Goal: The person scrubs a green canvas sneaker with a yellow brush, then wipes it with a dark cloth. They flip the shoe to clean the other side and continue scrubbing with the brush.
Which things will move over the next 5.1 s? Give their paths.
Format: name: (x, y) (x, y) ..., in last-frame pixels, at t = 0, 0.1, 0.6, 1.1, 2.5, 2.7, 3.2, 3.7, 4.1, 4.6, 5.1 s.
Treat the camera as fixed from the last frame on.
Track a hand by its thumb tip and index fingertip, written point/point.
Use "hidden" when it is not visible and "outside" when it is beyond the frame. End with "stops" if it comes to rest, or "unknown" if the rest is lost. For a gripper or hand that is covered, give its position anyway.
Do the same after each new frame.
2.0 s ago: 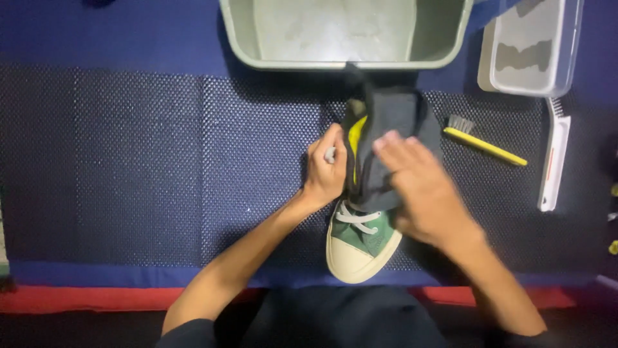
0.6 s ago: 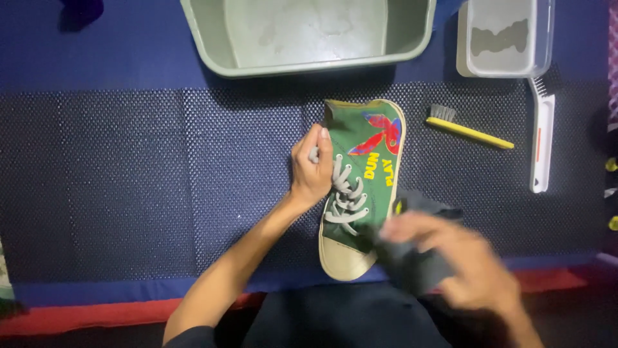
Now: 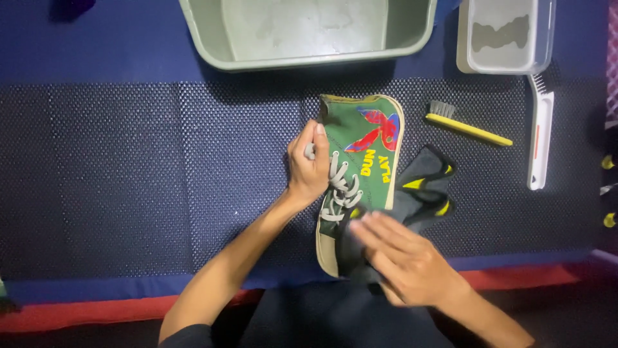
dark gray cloth: (398, 215) (403, 218) (385, 177) (493, 181) (427, 196) (395, 193) (445, 193) (384, 219) (408, 198) (384, 229) (357, 151)
right hand: (386, 266)/(374, 250) (406, 261)/(385, 247) (364, 198)/(353, 189) (485, 179)/(492, 157) (443, 225)/(430, 184) (398, 225)/(384, 193) (444, 236)/(434, 181) (338, 256)/(335, 250) (424, 231)/(393, 200) (373, 295)/(356, 265) (365, 184)/(357, 139)

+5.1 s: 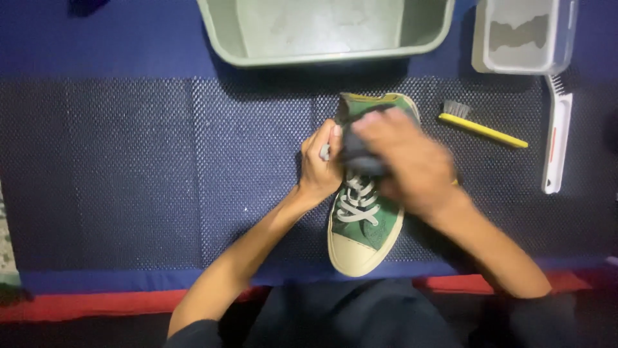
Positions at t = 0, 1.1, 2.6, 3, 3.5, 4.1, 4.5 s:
green canvas sneaker: (370, 186) (374, 183) (390, 184) (388, 186) (384, 174) (364, 176) (378, 179)
dark gray cloth: (372, 147) (465, 153) (507, 166) (476, 172) (485, 193) (529, 194) (529, 194)
left hand: (334, 129)/(338, 145) (341, 136)/(338, 152) (399, 143)/(403, 143) (392, 166)/(389, 161) (334, 167)/(317, 185) (328, 219)/(320, 195) (329, 228)/(334, 199)
right hand: (379, 180)/(372, 135) (442, 156)/(466, 137) (370, 255)/(376, 213) (476, 147)/(502, 115) (546, 193)/(555, 176) (380, 206)/(404, 195) (411, 169)/(420, 175)

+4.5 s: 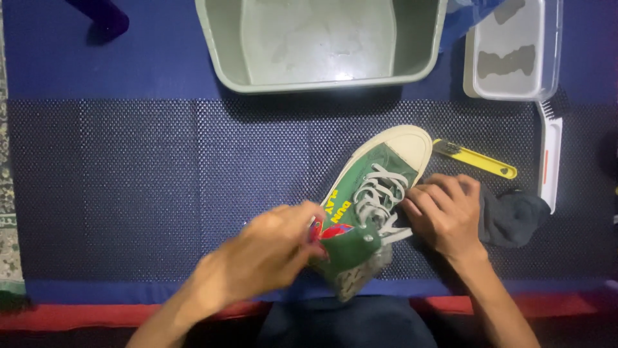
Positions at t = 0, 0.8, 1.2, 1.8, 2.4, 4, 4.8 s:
green canvas sneaker: (369, 201) (371, 198) (372, 150) (383, 140) (357, 142) (364, 149) (371, 144)
yellow brush: (476, 159) (476, 159) (476, 159) (476, 159) (476, 159) outside (592, 51)
left hand: (321, 248)/(325, 221) (339, 231)/(343, 215) (352, 196)/(357, 177) (358, 176)/(357, 173) (318, 118)/(300, 140) (331, 159)/(322, 145) (329, 143)/(329, 155)
right hand: (402, 191)/(411, 197) (398, 193)/(405, 191) (404, 160)/(410, 153) (415, 165)/(414, 164) (457, 126)/(466, 102) (598, 72)/outside outside

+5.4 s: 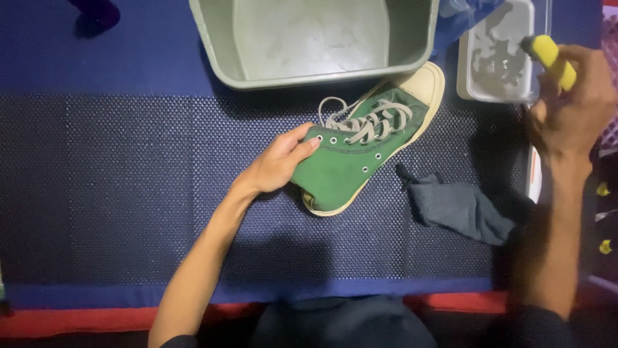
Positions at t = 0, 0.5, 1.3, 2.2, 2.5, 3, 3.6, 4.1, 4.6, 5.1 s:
yellow brush: (558, 66) (454, 109) (438, 154) (461, 114) (456, 117) (436, 135) (448, 126) (413, 151) (431, 131) (450, 136)
left hand: (317, 139)/(322, 150) (311, 136)/(321, 139) (319, 141)/(325, 151) (329, 150)/(317, 164) (323, 144)/(324, 154) (320, 143)/(324, 153) (319, 142)/(327, 149) stops
right hand: (557, 80)/(572, 51) (437, 121)/(440, 111) (424, 171)/(413, 156) (447, 130)/(435, 114) (428, 139)/(425, 126) (404, 160)/(409, 156) (417, 143)/(411, 151) (391, 160)/(396, 162) (392, 147)/(399, 152) (419, 162)/(405, 157)

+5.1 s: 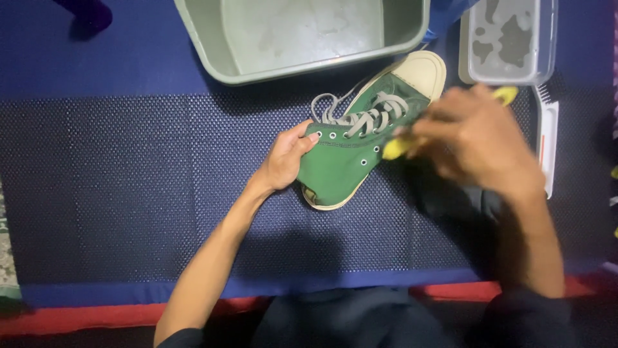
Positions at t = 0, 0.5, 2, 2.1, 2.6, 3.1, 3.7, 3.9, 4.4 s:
yellow brush: (446, 124) (398, 146) hidden (609, 18) (440, 125) (390, 134) (405, 128) (408, 130) (412, 139)
left hand: (317, 134)/(326, 141) (317, 133)/(325, 142) (331, 144)/(330, 155) (333, 145)/(345, 132) (329, 141)/(321, 157) stops
right hand: (418, 152)/(403, 147) (378, 148)/(380, 159) outside (596, 17)/(603, 28) (429, 143)/(413, 140) (357, 141)/(365, 143) (378, 147)/(383, 141) (383, 151)/(386, 145) (397, 155)/(388, 156)

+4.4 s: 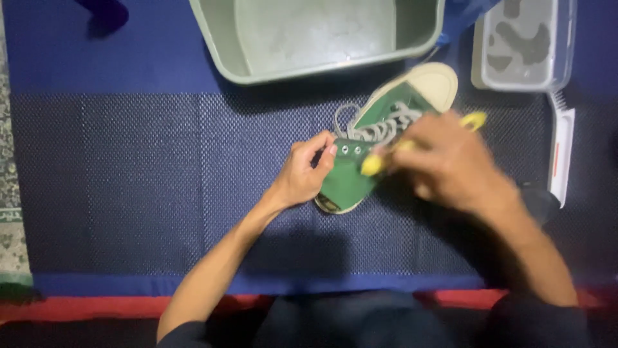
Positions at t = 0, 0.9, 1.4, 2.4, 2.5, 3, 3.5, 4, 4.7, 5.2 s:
yellow brush: (421, 143) (435, 133) (421, 147) (439, 138) (453, 130) (462, 115) (443, 137) (465, 116) (479, 110) (473, 110)
right hand: (405, 160)/(396, 160) (413, 154)/(405, 147) (401, 162)/(393, 165) (409, 160)/(400, 155) (433, 144)/(418, 148) (421, 124)/(422, 126) (418, 155)/(402, 157) (452, 126)/(428, 134) (468, 126)/(440, 129) (447, 128)/(433, 120)

